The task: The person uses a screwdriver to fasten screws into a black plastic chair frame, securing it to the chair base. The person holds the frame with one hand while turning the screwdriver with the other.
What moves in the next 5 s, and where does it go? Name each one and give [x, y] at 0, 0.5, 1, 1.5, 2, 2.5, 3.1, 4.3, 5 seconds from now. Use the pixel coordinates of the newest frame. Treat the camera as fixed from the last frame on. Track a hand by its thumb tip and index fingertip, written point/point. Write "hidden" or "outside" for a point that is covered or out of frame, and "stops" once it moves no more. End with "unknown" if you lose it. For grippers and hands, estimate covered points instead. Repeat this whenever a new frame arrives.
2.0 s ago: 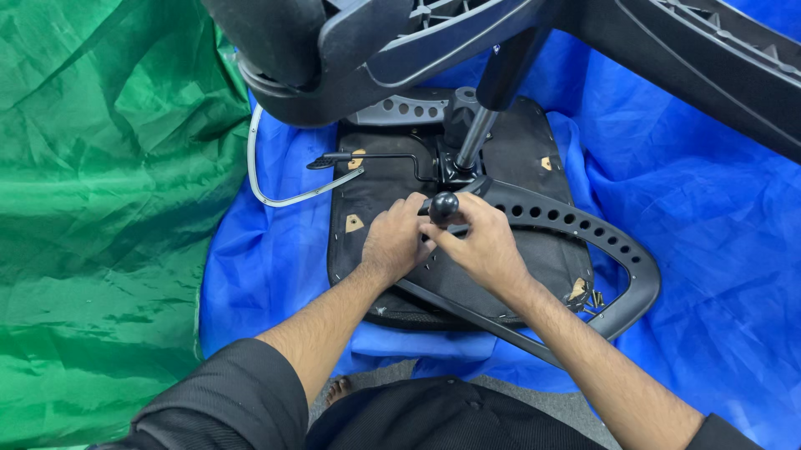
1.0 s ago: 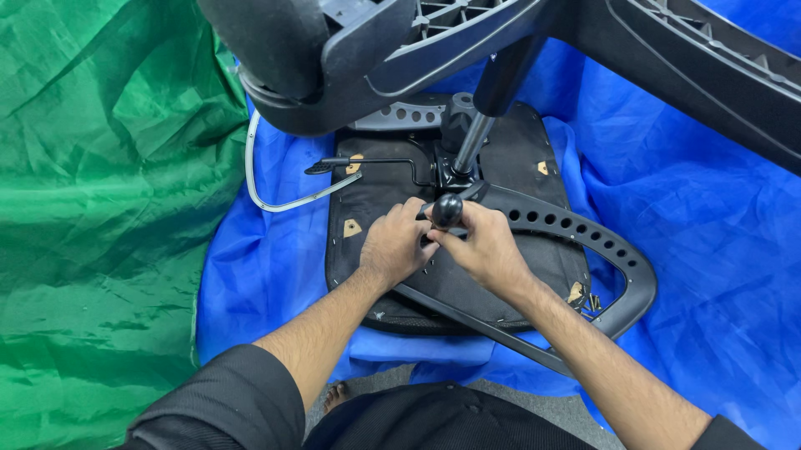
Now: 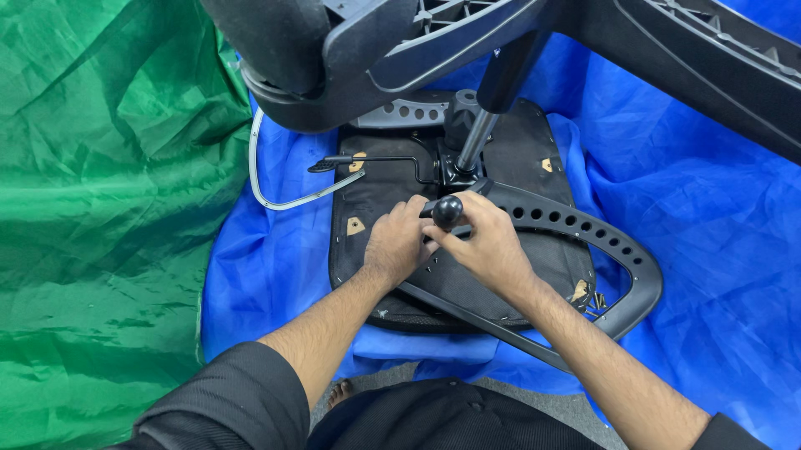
black-handled screwdriver: [446, 216] [449, 212] [449, 214] [457, 208] [466, 205] [466, 203] [464, 209] [472, 214] [475, 208]
left hand: [440, 242]/[430, 219] [439, 244]/[434, 229] [441, 245]/[432, 234] [441, 246]/[436, 230] [428, 250]/[433, 223] [430, 253]/[435, 191] [420, 249]/[435, 196] stops
right hand: [428, 230]/[438, 218] [432, 229]/[436, 213] [442, 232]/[440, 212] [437, 225]/[446, 205] [449, 223]/[456, 210] [447, 221]/[458, 209] [443, 226]/[450, 213] [448, 232]/[456, 218] [452, 226]/[460, 204]

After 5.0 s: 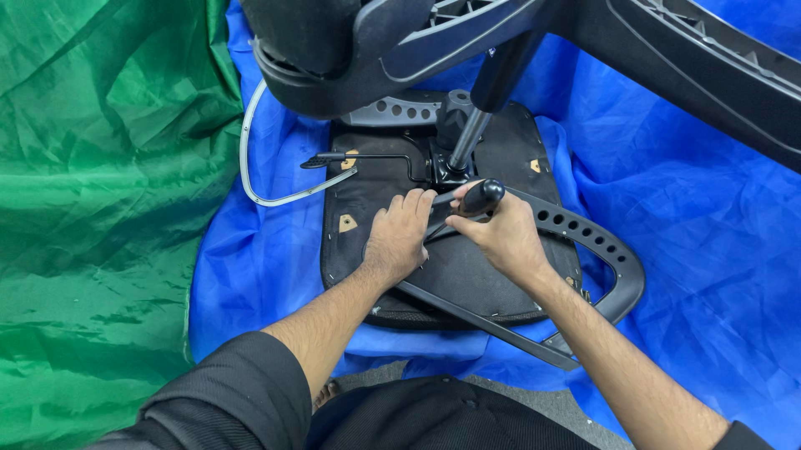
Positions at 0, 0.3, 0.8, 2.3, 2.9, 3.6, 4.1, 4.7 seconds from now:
black-handled screwdriver: [473, 204] [473, 206] [483, 204] [489, 208] [440, 229] [439, 232] [451, 248] [492, 220]
right hand: [450, 222]/[458, 200] [450, 227]/[459, 211] [458, 222]/[467, 210] [465, 220]/[483, 224] [430, 242]/[439, 232] [434, 244]/[441, 236] [450, 264]/[453, 256] [479, 237]/[479, 230]

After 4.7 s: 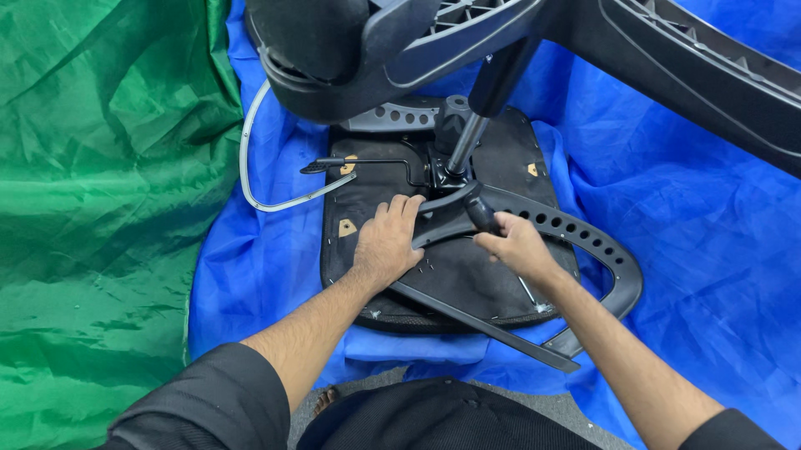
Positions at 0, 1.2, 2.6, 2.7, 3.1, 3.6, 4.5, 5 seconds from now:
black-handled screwdriver: [487, 222] [572, 198] [496, 202] [498, 201] [486, 210] [496, 208] [494, 196] [469, 196]
black plastic armrest frame with holes: [536, 217] [537, 215] [480, 216] [478, 216] [483, 225] stops
left hand: [417, 253]/[418, 198] [447, 220]/[430, 211] [387, 235]/[386, 196] [389, 225]/[403, 184] [431, 240]/[430, 190] [431, 242]/[432, 192] [438, 246]/[434, 191] [437, 246]/[434, 192]
right hand: [474, 240]/[474, 233] [550, 199]/[562, 187] [474, 210]/[483, 195] [475, 208]/[484, 195] [466, 222]/[484, 208] [471, 222]/[487, 206] [465, 205]/[492, 203] [450, 211]/[464, 198]

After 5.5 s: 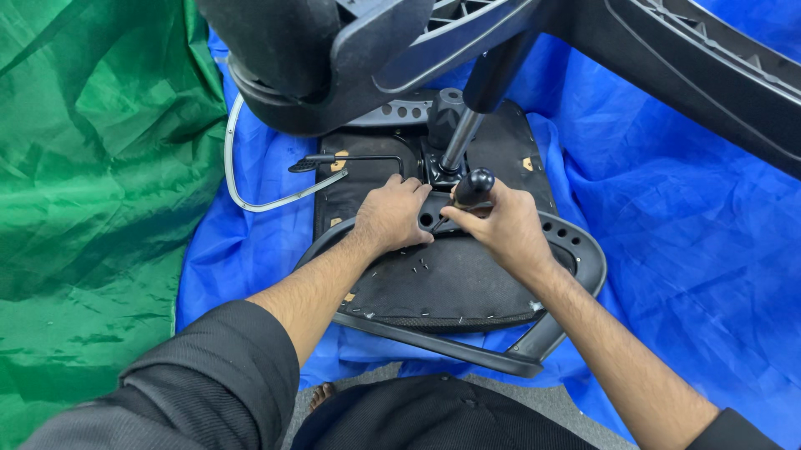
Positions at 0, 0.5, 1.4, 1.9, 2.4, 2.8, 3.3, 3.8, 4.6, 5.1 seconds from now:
black-handled screwdriver: [467, 195] [485, 189] [479, 190] [459, 196] [461, 189] [463, 184] [461, 194] [464, 187] [470, 187] [477, 190]
right hand: [445, 211]/[460, 196] [455, 202]/[480, 198] [455, 209]/[474, 193] [437, 214]/[448, 199] [442, 207]/[448, 193] [443, 208]/[456, 194] [447, 217]/[446, 203] [439, 210]/[457, 196] stops

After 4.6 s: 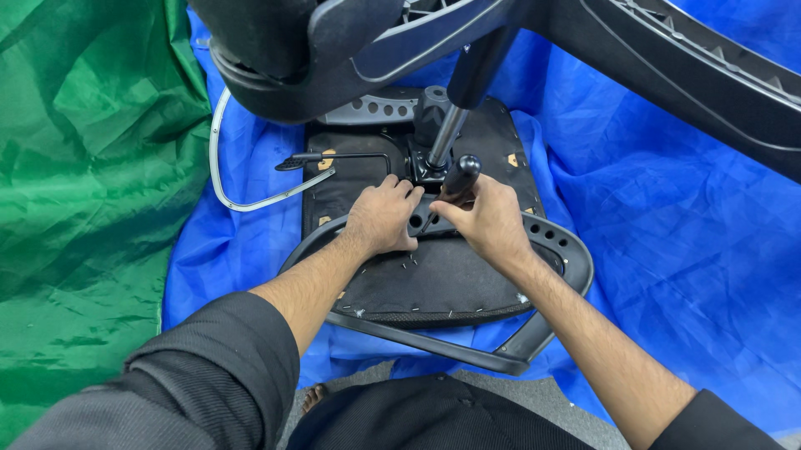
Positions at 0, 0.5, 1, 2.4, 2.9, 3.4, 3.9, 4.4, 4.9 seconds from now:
black-handled screwdriver: [457, 184] [463, 187] [460, 197] [465, 207] [489, 178] [498, 209] [468, 216] [462, 228] [457, 216]
black plastic armrest frame with holes: [461, 219] [459, 218] [461, 219] [461, 221] [464, 215] [463, 210] [459, 205] [447, 212] [439, 201]
left hand: [409, 244]/[415, 187] [410, 245]/[415, 188] [410, 246]/[415, 188] [412, 246]/[415, 188] [411, 246]/[414, 189] [402, 238]/[412, 180] [389, 211]/[412, 162] [393, 232]/[385, 223] [381, 202]/[386, 214]
right hand: [435, 208]/[448, 197] [437, 203]/[450, 194] [439, 218]/[436, 205] [440, 229]/[442, 209] [458, 200]/[461, 196] [487, 223]/[493, 223] [471, 230]/[468, 209] [466, 245]/[466, 222] [465, 230]/[462, 211]

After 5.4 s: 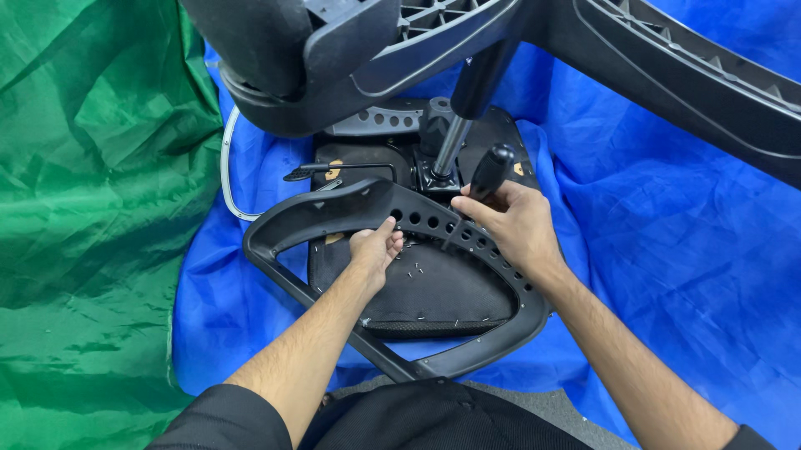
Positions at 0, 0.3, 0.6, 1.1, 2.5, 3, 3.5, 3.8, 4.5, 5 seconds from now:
black-handled screwdriver: [483, 183] [457, 219] [443, 217] [438, 219] [386, 227] [437, 204] [430, 206] [406, 213] [391, 221] [397, 214]
right hand: [458, 203]/[467, 199] [433, 231]/[438, 212] [420, 229]/[423, 210] [417, 231]/[419, 214] [386, 239]/[380, 220] [419, 218]/[424, 200] [409, 219]/[415, 204] [394, 224]/[404, 211] [381, 231]/[398, 224] [382, 224]/[401, 218]

